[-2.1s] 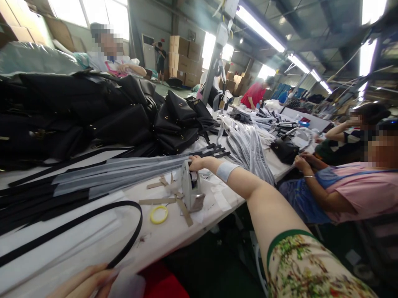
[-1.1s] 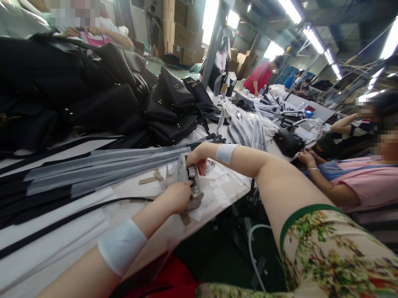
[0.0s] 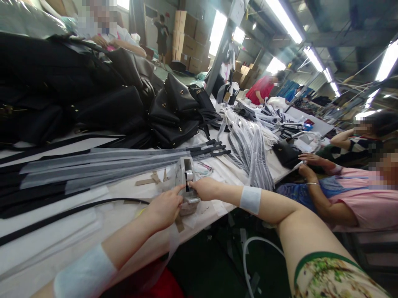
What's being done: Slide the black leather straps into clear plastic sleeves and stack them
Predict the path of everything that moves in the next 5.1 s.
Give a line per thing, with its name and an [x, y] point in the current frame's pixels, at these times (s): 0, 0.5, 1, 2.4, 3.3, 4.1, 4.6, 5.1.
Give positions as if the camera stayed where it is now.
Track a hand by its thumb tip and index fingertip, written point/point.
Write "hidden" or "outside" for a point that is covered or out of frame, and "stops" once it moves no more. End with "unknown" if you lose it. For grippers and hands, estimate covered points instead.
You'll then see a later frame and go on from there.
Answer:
black leather strap: [72, 210] [72, 210] [72, 210] [72, 210] [72, 210] [72, 210] [20, 245] outside
clear plastic sleeve: [168, 248] [169, 246] [169, 240] hidden hidden outside [135, 293] outside
blue lighter: hidden hidden [194, 183] hidden [123, 261] [172, 223] [198, 223] [231, 239]
right hand: [198, 193]/[188, 186] [198, 190]/[189, 188] [201, 191]/[196, 190] [201, 160]/[199, 161] [123, 255]/[129, 243] [173, 227]/[174, 222] [184, 235]/[186, 234] [225, 243]/[223, 240]

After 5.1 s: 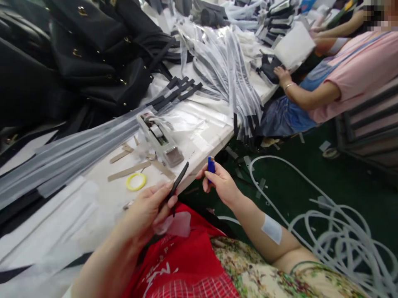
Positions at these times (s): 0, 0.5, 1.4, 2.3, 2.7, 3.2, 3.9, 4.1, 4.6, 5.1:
black leather strap: [149, 243] [159, 254] [165, 252] [166, 253] [166, 253] [166, 252] [167, 251] [167, 251] [169, 243] [168, 240]
clear plastic sleeve: [177, 224] [189, 223] [193, 220] [196, 225] [197, 225] [197, 224] [200, 223] [200, 222] [203, 218] [201, 219]
blue lighter: [211, 167] [210, 177] [215, 180] [211, 187] [213, 187] [213, 187] [213, 187] [214, 187] [219, 182] [218, 184]
left hand: [177, 183]/[176, 198] [188, 183]/[186, 196] [194, 182]/[193, 196] [199, 188]/[195, 208] [200, 188]/[197, 200] [200, 187]/[196, 206] [201, 188]/[197, 208] [203, 188]/[197, 208] [204, 185]/[197, 203] [202, 186]/[195, 203]
right hand: [204, 173]/[205, 171] [212, 165]/[200, 181] [216, 168]/[212, 191] [212, 172]/[210, 197] [211, 172]/[212, 196] [211, 173]/[212, 196] [211, 174]/[213, 196] [213, 173]/[214, 196] [218, 168]/[218, 190] [216, 170]/[217, 193]

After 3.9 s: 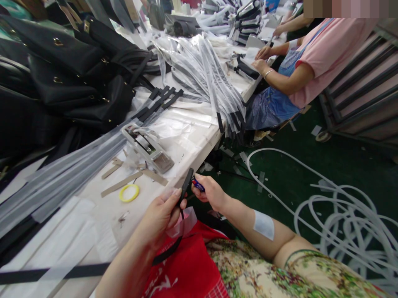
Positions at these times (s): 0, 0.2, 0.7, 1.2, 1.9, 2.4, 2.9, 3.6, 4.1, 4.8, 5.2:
black leather strap: [165, 256] [165, 255] [167, 245] [166, 244] [103, 274] [112, 269] [119, 266] [117, 269] [117, 269] [118, 266] [119, 266]
clear plastic sleeve: [187, 221] [187, 220] [189, 216] [188, 217] [187, 218] [185, 215] [181, 202] stops
blue lighter: [198, 185] [199, 185] [203, 179] [203, 182] [205, 183] [207, 180] [205, 183] stops
left hand: [184, 187]/[184, 208] [186, 187]/[185, 207] [187, 185]/[185, 203] [185, 186]/[183, 204] [185, 189]/[183, 204] [182, 194]/[182, 200] [177, 199]/[178, 193] [173, 201]/[175, 193] stops
right hand: [194, 173]/[200, 194] [195, 172]/[200, 194] [200, 166]/[204, 188] [199, 169]/[203, 190] [202, 169]/[206, 192] [204, 168]/[206, 189] [201, 171]/[205, 191] stops

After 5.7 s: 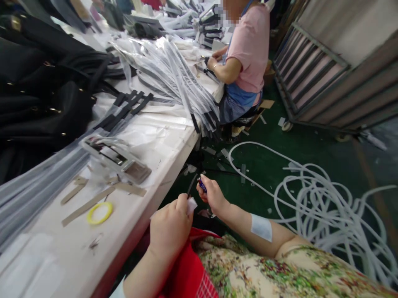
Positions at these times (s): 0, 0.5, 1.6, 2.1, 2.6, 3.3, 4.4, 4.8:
black leather strap: [192, 185] [202, 181] hidden outside hidden hidden hidden hidden
clear plastic sleeve: [192, 204] [200, 200] hidden outside outside hidden hidden hidden
blue lighter: [202, 185] [212, 182] [133, 134] hidden hidden hidden hidden hidden
left hand: [185, 200]/[184, 201] [196, 197]/[192, 198] unknown
right hand: [200, 173]/[201, 193] [211, 173]/[211, 190] [131, 137]/[135, 139] [38, 193]/[44, 196] unknown

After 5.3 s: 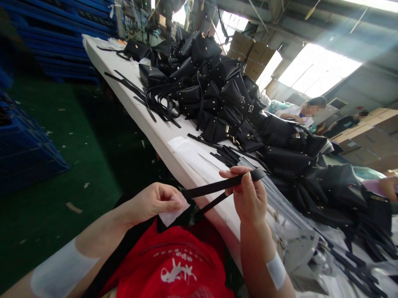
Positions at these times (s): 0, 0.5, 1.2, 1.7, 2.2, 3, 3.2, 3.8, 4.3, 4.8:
black leather strap: [215, 187] [217, 188] [206, 187] [235, 173] [234, 182] [208, 196] [207, 197] [263, 199] [307, 194] [286, 193]
clear plastic sleeve: [173, 212] [175, 214] [183, 214] hidden hidden [199, 207] [198, 210] [274, 200] [307, 194] [283, 189]
left hand: [185, 206]/[178, 213] [188, 203]/[182, 211] [199, 202]/[195, 215] unknown
right hand: [247, 173]/[234, 172] [248, 175]/[234, 174] [220, 172]/[208, 172] [250, 154]/[240, 156] [272, 148]/[257, 152] [241, 161]/[228, 162] [243, 162]/[228, 163] outside outside [325, 249]/[318, 248]

